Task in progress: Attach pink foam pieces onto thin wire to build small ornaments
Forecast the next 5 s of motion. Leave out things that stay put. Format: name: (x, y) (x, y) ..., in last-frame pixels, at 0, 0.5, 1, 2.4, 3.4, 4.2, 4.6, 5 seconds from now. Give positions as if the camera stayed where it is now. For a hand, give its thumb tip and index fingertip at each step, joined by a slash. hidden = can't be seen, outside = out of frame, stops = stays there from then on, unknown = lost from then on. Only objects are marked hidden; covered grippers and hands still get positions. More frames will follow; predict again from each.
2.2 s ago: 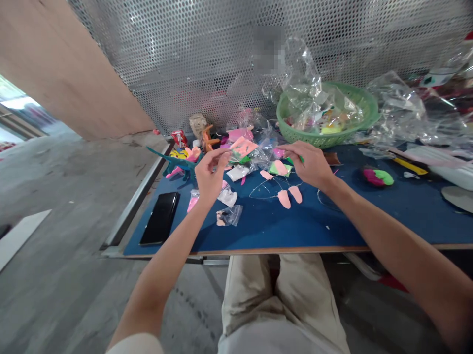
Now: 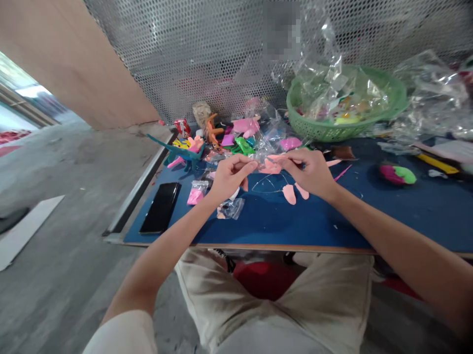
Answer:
pink foam clay piece: (271, 165) (267, 167) (268, 165) (271, 170) (273, 176) (273, 183) stops
small clear plastic wrapper: (262, 162) (265, 165) (265, 163) (262, 167) (263, 169) (262, 173) stops
left hand: (259, 162)/(253, 169) (258, 164)/(260, 165) (259, 168)/(261, 162) (265, 173)/(267, 170) (268, 181)/(268, 177) (270, 185)/(273, 180) stops
right hand: (277, 158)/(275, 168) (276, 161)/(272, 164) (278, 159)/(278, 167) (278, 161)/(277, 168) (276, 162)/(275, 169) (274, 167)/(274, 173) stops

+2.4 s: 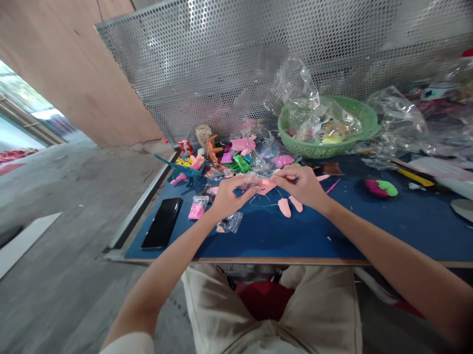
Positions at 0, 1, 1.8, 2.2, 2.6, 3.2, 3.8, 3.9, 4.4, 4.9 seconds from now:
pink foam clay piece: (266, 186) (268, 191) (268, 198) (268, 197) (268, 198) (263, 202) stops
small clear plastic wrapper: (258, 183) (259, 185) (258, 189) stops
left hand: (260, 188)/(262, 185) (263, 196)/(264, 192) (266, 200)/(268, 195) (265, 201)/(270, 193) (263, 200)/(269, 196) (259, 203)/(266, 204) (256, 203)/(270, 199) (257, 201)/(270, 199) (266, 210)/(269, 208) (270, 209)/(270, 206)
right hand: (272, 178)/(271, 184) (270, 178)/(270, 185) (268, 183)/(269, 188) (268, 181)/(269, 186) (265, 183)/(268, 186) (265, 185)/(270, 191) (272, 190)/(275, 193) (270, 191)/(274, 192) (265, 193)/(273, 200) (266, 187)/(274, 195)

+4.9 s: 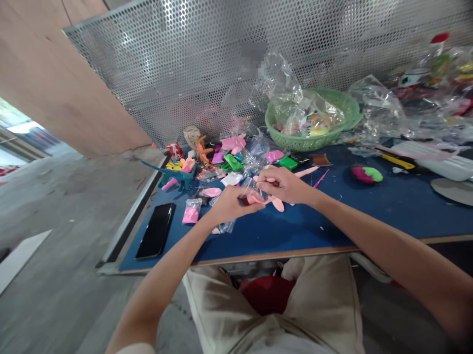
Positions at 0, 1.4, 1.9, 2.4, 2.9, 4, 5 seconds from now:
pink foam clay piece: (255, 199) (244, 188) (244, 187) (247, 190) (248, 192) (253, 191) (258, 193)
small clear plastic wrapper: (250, 188) (236, 182) (236, 181) (241, 184) (244, 186) (246, 185) (252, 183)
left hand: (263, 206)/(262, 203) (254, 188)/(252, 189) (254, 188)/(252, 184) (258, 194)/(252, 195) (260, 197)/(254, 194) (260, 195)/(260, 191) (256, 197)/(259, 188)
right hand: (257, 184)/(266, 191) (257, 182)/(258, 184) (257, 180)/(259, 184) (255, 183)/(259, 186) (257, 184)/(263, 187) (258, 181)/(273, 188) (264, 176)/(274, 184)

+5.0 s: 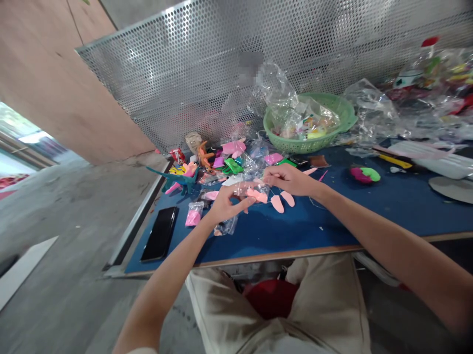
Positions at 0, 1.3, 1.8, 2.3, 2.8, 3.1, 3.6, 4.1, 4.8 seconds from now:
pink foam clay piece: (257, 195) (262, 194) (265, 194) (260, 195) (259, 195) (258, 193) (251, 194) (255, 192) (250, 187)
left hand: (255, 199)/(259, 191) (257, 196)/(257, 192) (259, 199)/(259, 196) (262, 203)/(264, 194) (260, 199)/(265, 196) (260, 199)/(265, 194) (263, 201)/(258, 207) (263, 198)/(262, 196) (256, 193)/(255, 188)

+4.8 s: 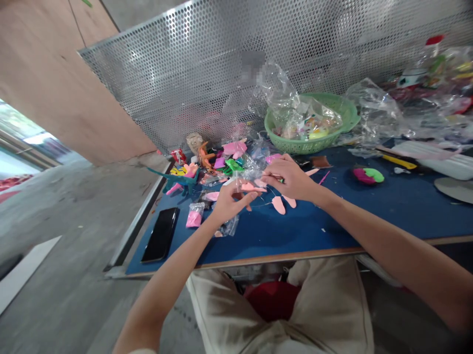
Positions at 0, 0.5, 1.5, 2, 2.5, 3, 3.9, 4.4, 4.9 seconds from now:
pink foam clay piece: (251, 188) (250, 191) (246, 189) (243, 188) (242, 188) (255, 184) (227, 172) (214, 166) (233, 161)
small clear plastic wrapper: (247, 180) (249, 181) (245, 179) (244, 179) (243, 179) (252, 181) (255, 167) (246, 172) (246, 172)
left hand: (258, 194)/(256, 189) (259, 193)/(260, 195) (258, 190)/(258, 190) (256, 186)/(255, 191) (255, 186)/(257, 189) (246, 182)/(247, 187) (229, 169)/(230, 169) (217, 165)/(219, 165) (234, 157)/(243, 167)
right hand: (262, 177)/(270, 183) (259, 179)/(267, 184) (257, 179)/(264, 184) (255, 179)/(261, 185) (258, 176)/(262, 181) (261, 175)/(266, 179) (273, 160)/(274, 163) (252, 147)/(250, 143) (236, 169)/(220, 156)

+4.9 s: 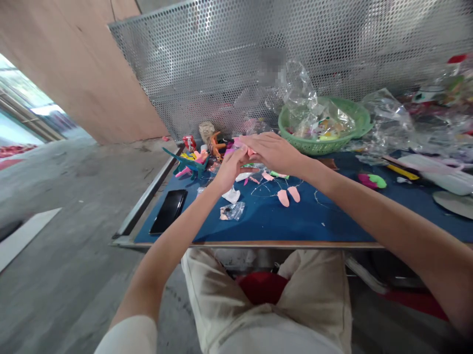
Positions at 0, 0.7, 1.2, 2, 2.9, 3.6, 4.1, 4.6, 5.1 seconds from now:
pink foam clay piece: (248, 149) (263, 156) (255, 157) (290, 150) (279, 157) hidden hidden hidden hidden
small clear plastic wrapper: (264, 156) (264, 156) (264, 156) (261, 167) (261, 160) (265, 162) (264, 164) (266, 161) (266, 158)
left hand: (250, 144)/(256, 156) (263, 152)/(265, 161) (261, 158)/(259, 158) (249, 173)/(245, 167) (247, 156)/(240, 154) (269, 177)/(265, 166) (271, 174)/(261, 176) (270, 171)/(261, 172) (270, 171)/(258, 172)
right hand: (249, 157)/(235, 143) (262, 158)/(254, 153) (259, 165)/(252, 152) (279, 151)/(278, 148) (279, 148)/(269, 148) (268, 155)/(272, 166) (264, 159)/(268, 170) (265, 159)/(272, 167) (266, 160)/(270, 166)

